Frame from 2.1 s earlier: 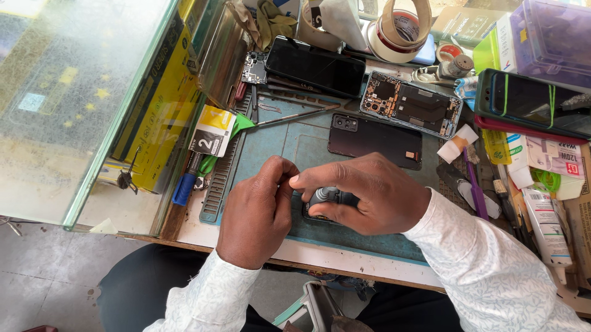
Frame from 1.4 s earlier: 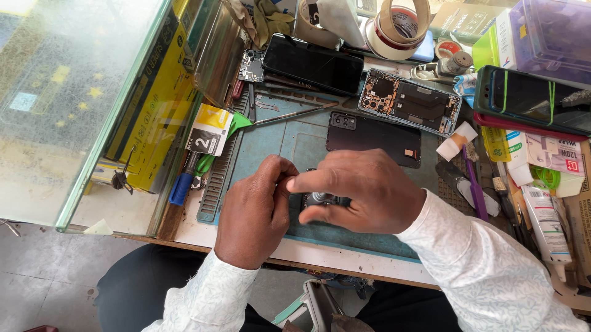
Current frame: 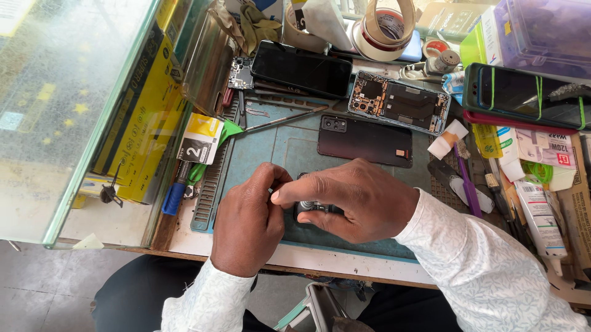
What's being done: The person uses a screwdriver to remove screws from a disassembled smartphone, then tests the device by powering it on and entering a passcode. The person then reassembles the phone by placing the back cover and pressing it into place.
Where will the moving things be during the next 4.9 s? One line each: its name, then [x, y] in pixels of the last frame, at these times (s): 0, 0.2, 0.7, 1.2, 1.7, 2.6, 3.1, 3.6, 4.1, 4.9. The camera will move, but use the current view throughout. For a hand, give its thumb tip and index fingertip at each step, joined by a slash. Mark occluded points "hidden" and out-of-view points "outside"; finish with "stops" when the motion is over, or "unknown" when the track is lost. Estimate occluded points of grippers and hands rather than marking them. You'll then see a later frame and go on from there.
gray precision screwdriver: [307, 205] [307, 204] [303, 208] [305, 210] [317, 189] [332, 167] [330, 167] [330, 169] [322, 177] [329, 164]
black smartphone with exposed back and green battery sticker: [332, 209] [331, 209] [328, 210] [336, 207] [345, 203] [353, 211] stops
left hand: [277, 196]/[282, 182] [279, 191]/[281, 184] [279, 196]/[283, 184] [284, 198]/[285, 188] [283, 184]/[280, 176] [267, 176]/[276, 181] [269, 176]/[278, 183] [270, 176]/[279, 182] [267, 174]/[278, 180] [284, 182]/[292, 185]
right hand: [300, 225]/[280, 195] [299, 233]/[283, 192] [299, 234]/[283, 200] [300, 234]/[290, 205] [301, 219]/[292, 178] [323, 187]/[334, 149] [321, 186]/[330, 151] [318, 188]/[327, 153] [313, 192]/[315, 166] [320, 181]/[336, 137]

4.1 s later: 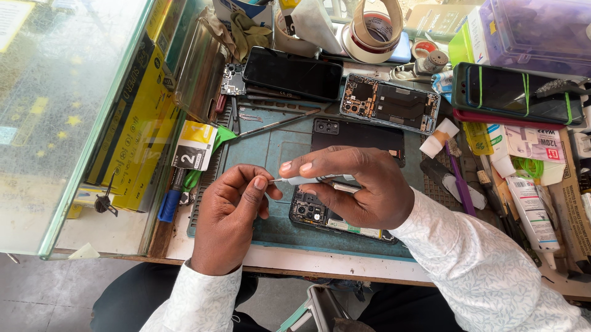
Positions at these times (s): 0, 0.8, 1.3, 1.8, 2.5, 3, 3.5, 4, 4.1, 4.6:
gray precision screwdriver: [314, 179] [321, 166] [327, 159] [331, 150] [325, 153] [321, 152] [329, 153] [324, 148] [326, 148] [325, 154]
black smartphone with exposed back and green battery sticker: [342, 215] [342, 215] [342, 215] [342, 215] [342, 215] [342, 215] [342, 215] [346, 208] [347, 207] [358, 202]
left hand: [261, 177]/[272, 183] [278, 184]/[286, 187] [273, 181]/[281, 180] [288, 197]/[285, 190] [287, 198]/[288, 196] [290, 199]/[289, 197] [295, 205]/[292, 197] [307, 202]/[311, 195] stops
right hand: [306, 193]/[306, 168] [312, 182]/[326, 139] [314, 181]/[322, 130] [319, 166]/[316, 124] [313, 168]/[307, 129] [318, 163]/[304, 132] [310, 172]/[309, 136] [325, 165]/[302, 123] [316, 166]/[301, 120] [315, 170]/[295, 122]

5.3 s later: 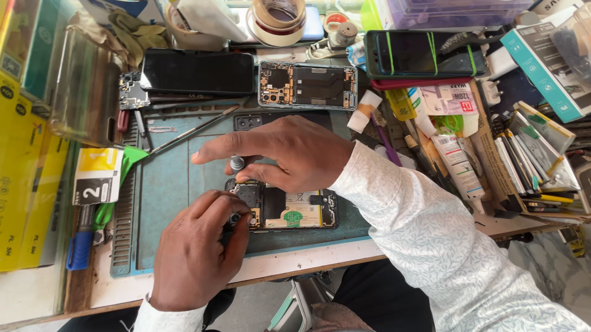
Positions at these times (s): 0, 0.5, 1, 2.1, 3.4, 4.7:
gray precision screwdriver: [237, 164] [241, 164] [262, 151] [241, 166] [232, 172] [366, 208]
left hand: [244, 222]/[243, 213] [246, 226]/[243, 216] [220, 222]/[219, 213] [213, 202]/[221, 207] [206, 198]/[219, 203] [262, 222]/[238, 171]
right hand: [240, 183]/[197, 155] [237, 187]/[198, 148] [267, 167]/[240, 132] [247, 184]/[220, 148] [234, 192]/[210, 156] [356, 218]/[377, 181]

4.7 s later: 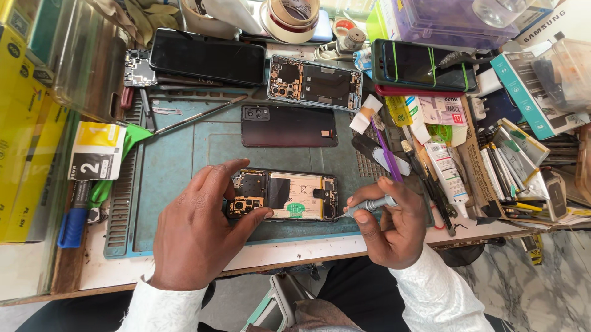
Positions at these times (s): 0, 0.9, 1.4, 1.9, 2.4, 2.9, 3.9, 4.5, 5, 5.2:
gray precision screwdriver: [371, 205] [359, 216] [367, 212] [364, 217] [363, 212] [365, 215] [374, 164] stops
left hand: [266, 214]/[244, 161] [266, 215]/[245, 161] [268, 214]/[248, 162] [267, 215]/[245, 161] [270, 214]/[248, 161] [269, 215]/[248, 162] [268, 216]/[247, 164] [227, 188]/[226, 164] [230, 183]/[223, 159] [170, 187]/[202, 145]
right hand: [359, 215]/[385, 178] [360, 222]/[367, 199] [344, 221]/[363, 185] [345, 231]/[362, 191] [338, 220]/[361, 184] [338, 223]/[364, 187] [364, 174]/[377, 137] [302, 228]/[304, 169] [304, 230]/[292, 165] [306, 221]/[284, 162]

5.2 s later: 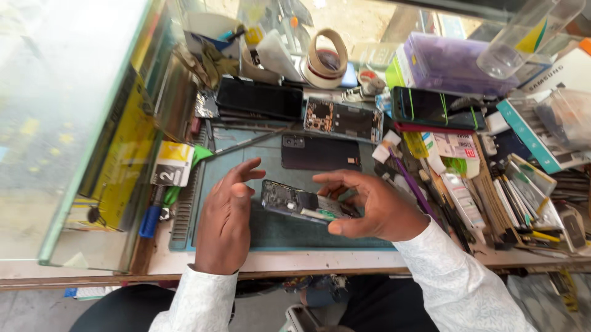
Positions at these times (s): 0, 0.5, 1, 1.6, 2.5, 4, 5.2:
black smartphone with exposed back and green battery sticker: [311, 204] [277, 158] [282, 167] [294, 154] [289, 163] [284, 155] [284, 156]
left hand: [239, 182]/[256, 160] [211, 142]/[253, 116] [235, 169]/[252, 124] [307, 206]/[257, 138] [320, 230]/[252, 137] [298, 211]/[245, 135] [298, 213]/[246, 136]
right hand: [335, 228]/[316, 180] [312, 151]/[267, 165] [321, 154]/[275, 173] [335, 136]/[288, 149] [336, 141]/[286, 152] [310, 187]/[285, 143] [309, 187]/[285, 143]

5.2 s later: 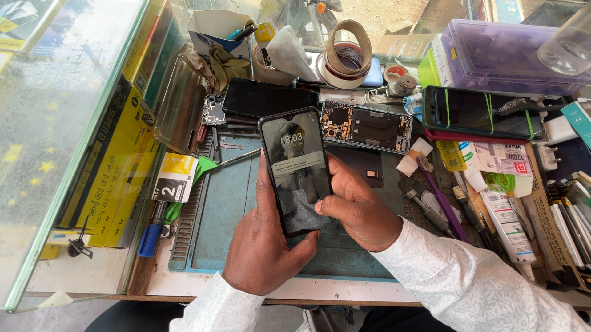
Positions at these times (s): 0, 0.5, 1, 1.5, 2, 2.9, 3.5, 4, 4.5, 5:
right hand: [323, 207]/[300, 156] [321, 206]/[299, 157] [321, 205]/[300, 156] [323, 206]/[300, 155] [322, 168]/[300, 158] [323, 177]/[302, 156] [322, 181]/[301, 155] stops

